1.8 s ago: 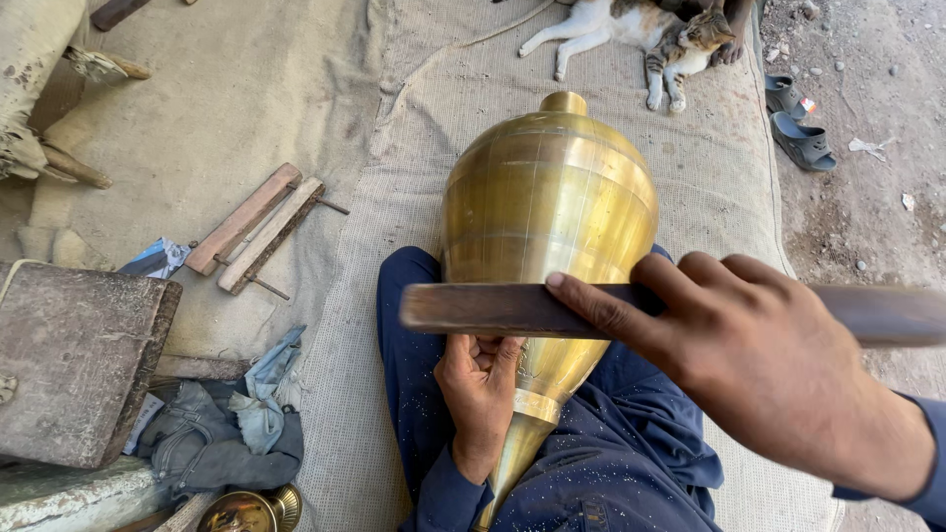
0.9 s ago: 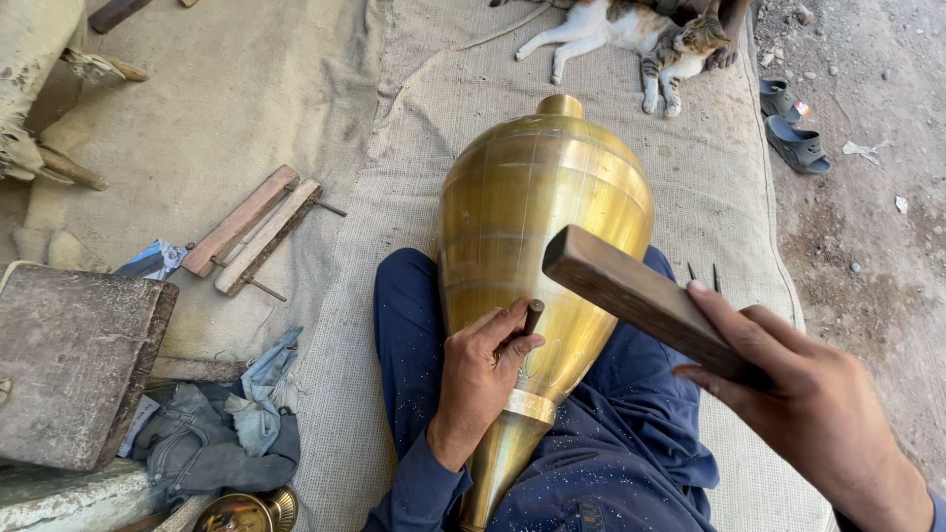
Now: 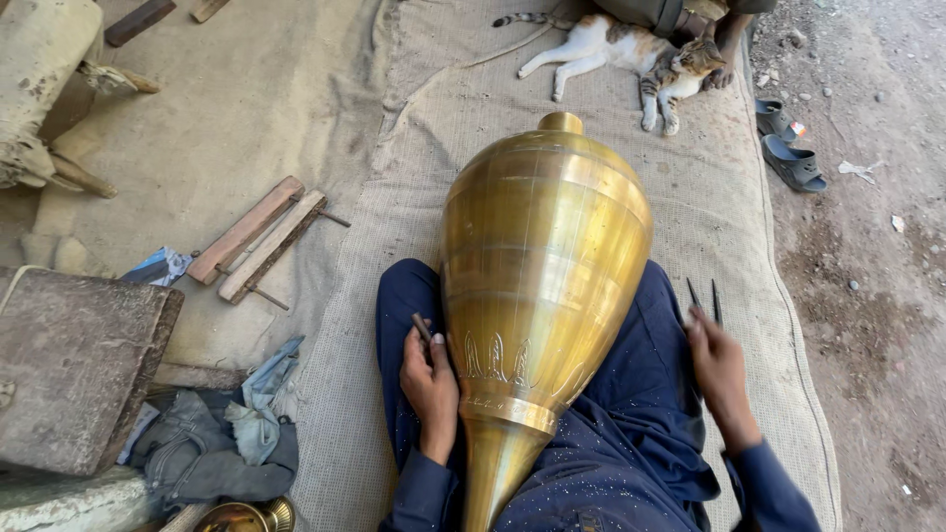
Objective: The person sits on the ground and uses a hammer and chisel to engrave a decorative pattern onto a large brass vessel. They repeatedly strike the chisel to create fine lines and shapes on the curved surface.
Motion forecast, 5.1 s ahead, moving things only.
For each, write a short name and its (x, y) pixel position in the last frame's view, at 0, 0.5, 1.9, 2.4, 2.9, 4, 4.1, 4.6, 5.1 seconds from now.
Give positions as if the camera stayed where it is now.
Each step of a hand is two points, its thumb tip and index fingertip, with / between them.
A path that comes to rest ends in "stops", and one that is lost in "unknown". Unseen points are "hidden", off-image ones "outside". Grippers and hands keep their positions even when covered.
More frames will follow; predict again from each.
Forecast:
dark wooden mallet bar: hidden hidden (703, 446) (706, 362) (715, 320) (714, 355) (710, 343) (715, 375) (721, 376)
small metal chisel: (424, 331) (427, 327) (443, 348) (509, 316) (515, 311) (533, 318) (535, 310) (539, 317) (541, 327)
left hand: (434, 334)/(421, 315) (435, 331)/(424, 315) (459, 351)/(442, 335) (527, 322)/(506, 286) (537, 322)/(517, 282) (550, 336)/(539, 283) (549, 334)/(538, 282) (553, 340)/(545, 290) (553, 348)/(551, 292)
right hand: (683, 303)/(684, 282) (662, 170)/(606, 180) (675, 430)/(700, 419) (690, 382)/(711, 324) (687, 349)/(643, 277) (677, 380)/(665, 304) (677, 374)/(687, 281) (681, 409)/(669, 321) (682, 414)/(683, 337)

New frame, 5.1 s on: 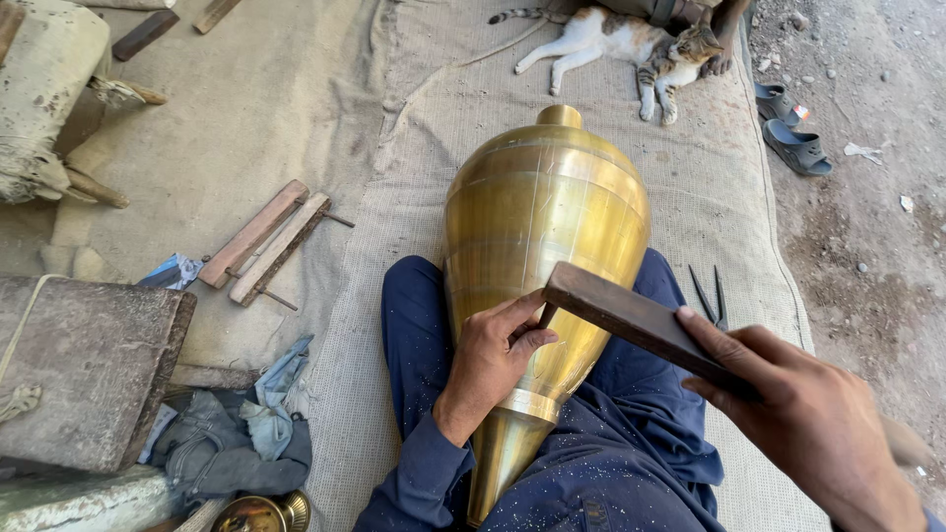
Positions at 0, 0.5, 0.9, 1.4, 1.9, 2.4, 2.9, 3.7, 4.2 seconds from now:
dark wooden mallet bar: (724, 361) (719, 362) (723, 373) (716, 372) (725, 383) (715, 376) (702, 366) (672, 404) (695, 397)
small metal chisel: (544, 318) (545, 317) (542, 325) (540, 322) (535, 336) (527, 347) (521, 354) (529, 309) (559, 314)
left hand: (557, 338)/(553, 283) (556, 340)/(548, 291) (557, 342)/(551, 292) (555, 342)/(544, 296) (553, 352)/(544, 303) (550, 350)/(536, 333) (542, 353)/(531, 343) (542, 330)/(538, 284) (558, 339)/(580, 295)
right hand: (687, 399)/(686, 324) (689, 390)/(702, 301) (687, 403)/(685, 317) (681, 395)/(689, 303) (691, 418)/(673, 337) (680, 407)/(652, 324) (674, 408)/(653, 325) (640, 417)/(674, 348) (659, 403)/(715, 344)

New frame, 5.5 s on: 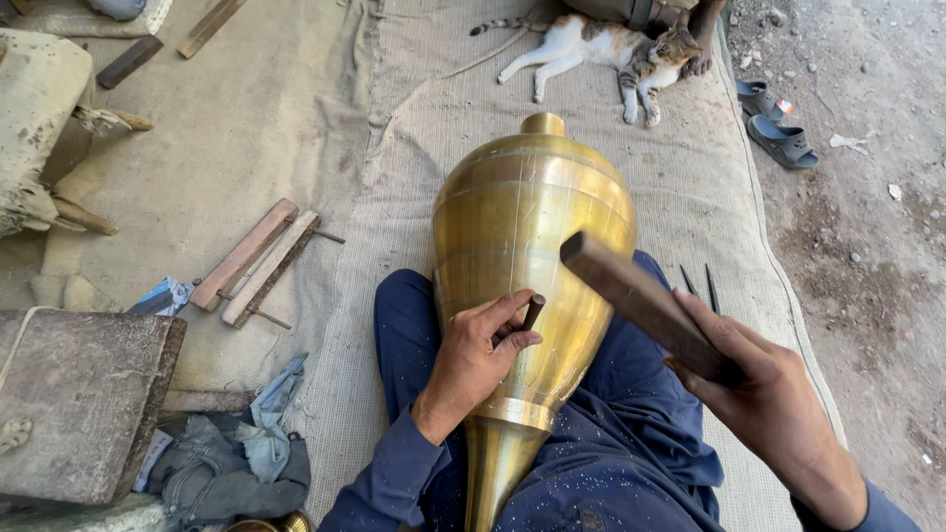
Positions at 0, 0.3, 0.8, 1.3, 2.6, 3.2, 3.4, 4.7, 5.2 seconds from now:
dark wooden mallet bar: (702, 347) (707, 364) (713, 372) (690, 358) (695, 359) (710, 360) (701, 375) (691, 399) (679, 419)
small metal chisel: (529, 316) (525, 320) (498, 316) (526, 321) (528, 331) (528, 338) (531, 340) (536, 354) (543, 361)
left hand: (540, 340)/(535, 292) (539, 342)/(530, 294) (516, 332)/(500, 294) (535, 347)/(534, 298) (538, 353)/(535, 307) (537, 360)/(534, 315) (537, 363)/(539, 320) (539, 373)/(544, 332) (541, 381)/(556, 340)
right hand: (669, 372)/(681, 290) (686, 398)/(666, 331) (681, 396)/(708, 311) (656, 380)/(678, 291) (670, 387)/(670, 287) (682, 390)/(689, 302) (671, 407)/(671, 312) (676, 433)/(671, 345) (660, 444)/(682, 367)

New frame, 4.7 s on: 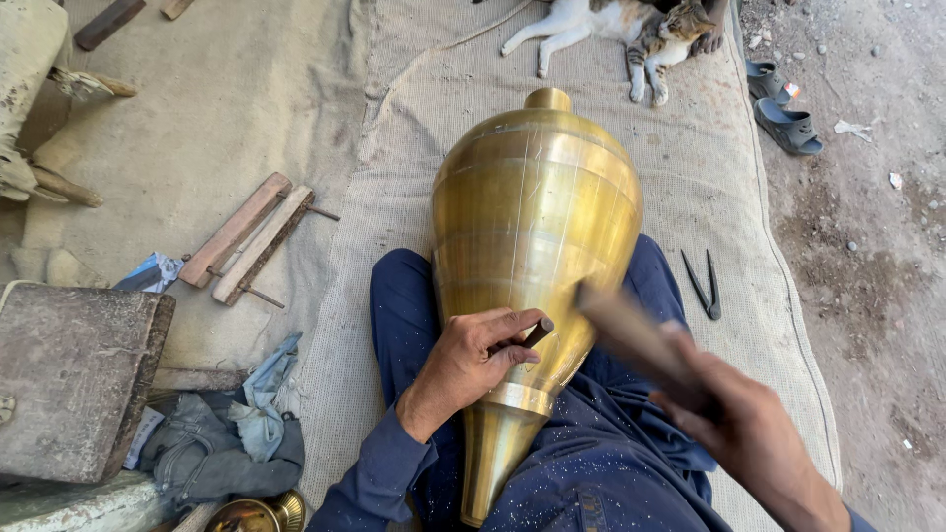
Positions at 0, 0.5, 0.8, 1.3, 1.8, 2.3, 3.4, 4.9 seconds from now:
dark wooden mallet bar: (687, 384) (674, 404) (679, 405) (664, 358) (684, 364) (650, 331) (674, 376) (641, 329)
small metal chisel: (534, 337) (541, 344) (518, 328) (480, 352) (487, 345) (494, 339) (553, 344) (474, 340)
left hand: (537, 356)/(543, 315) (538, 365)/(555, 324) (528, 346)/(534, 313) (502, 352)/(477, 330) (501, 357)/(484, 340) (519, 348)/(509, 333) (550, 360)/(570, 324) (500, 346)/(481, 329)
right hand: (671, 417)/(670, 331) (654, 427)/(680, 353) (647, 431)/(676, 360) (635, 378)/(604, 312) (626, 378)/(544, 336) (660, 381)/(607, 307) (654, 402)/(664, 343) (627, 362)/(594, 272)

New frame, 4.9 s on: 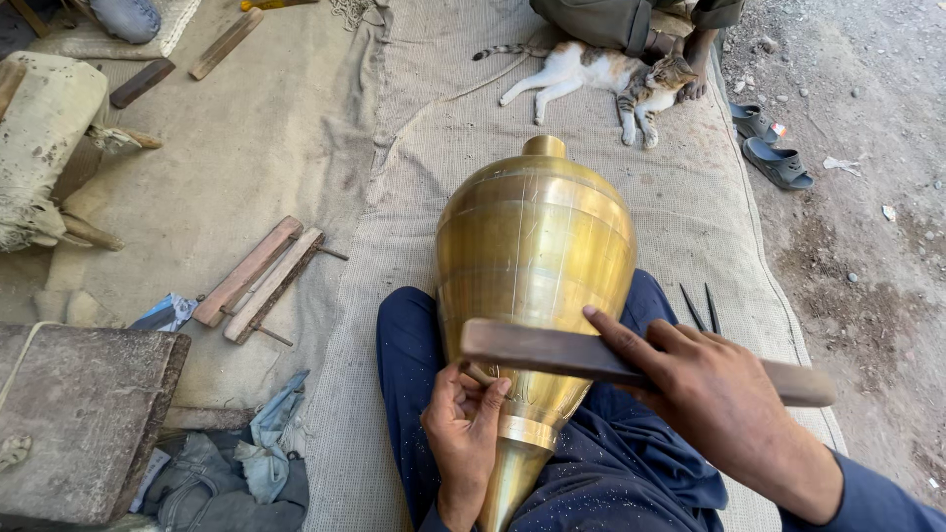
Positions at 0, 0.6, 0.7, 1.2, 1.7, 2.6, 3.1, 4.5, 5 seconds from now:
dark wooden mallet bar: (643, 362) (663, 414) (663, 407) (687, 399) (677, 434) (663, 402) (686, 369) (690, 363) (681, 345)
small metal chisel: (479, 375) (504, 373) (510, 373) (524, 374) (547, 383) (487, 380) (501, 387) (520, 348) (530, 342)
left hand: (505, 381)/(485, 364) (523, 384)/(507, 345) (527, 386)/(515, 346) (535, 393)/(533, 349) (551, 404)/(566, 363) (508, 383)/(486, 359) (519, 386)/(509, 377) (536, 369)/(530, 323) (541, 371)/(536, 313)
right hand: (631, 396)/(594, 306) (628, 436)/(641, 347) (632, 427)/(646, 337) (652, 418)/(655, 321) (671, 469)/(668, 393) (637, 420)/(638, 345) (657, 385)/(573, 328) (653, 380)/(638, 310) (663, 387)/(633, 303)

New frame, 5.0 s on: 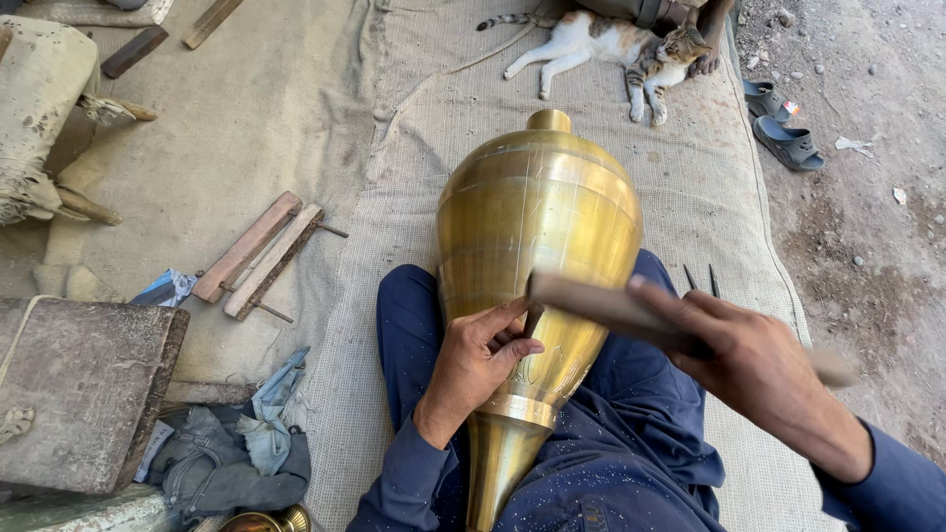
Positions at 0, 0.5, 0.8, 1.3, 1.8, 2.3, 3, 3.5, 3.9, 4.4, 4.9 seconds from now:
dark wooden mallet bar: (683, 327) (689, 335) (691, 337) (685, 349) (692, 349) (691, 343) (615, 314) (716, 330) (716, 316) (698, 322) (720, 324)
small metal chisel: (531, 322) (532, 327) (532, 331) (531, 334) (528, 339) (512, 340) (512, 341) (512, 341) (491, 330) (499, 336) (516, 326)
left hand: (541, 351)/(537, 293) (541, 351)/(540, 307) (541, 354)/(540, 309) (539, 356)/(542, 307) (537, 361)/(537, 317) (528, 356)/(515, 321) (513, 347)/(484, 324) (531, 347)/(510, 305) (512, 333)/(484, 308) (516, 329)/(503, 332) (530, 335)/(511, 290)
right hand: (663, 368)/(636, 284) (656, 371)/(650, 288) (661, 368)/(653, 281) (674, 384)/(652, 315) (656, 379)/(653, 293) (654, 381)/(636, 279) (615, 342)/(552, 282) (703, 346)/(608, 299) (657, 338)/(606, 270) (666, 329)/(576, 286) (674, 364)/(638, 288)

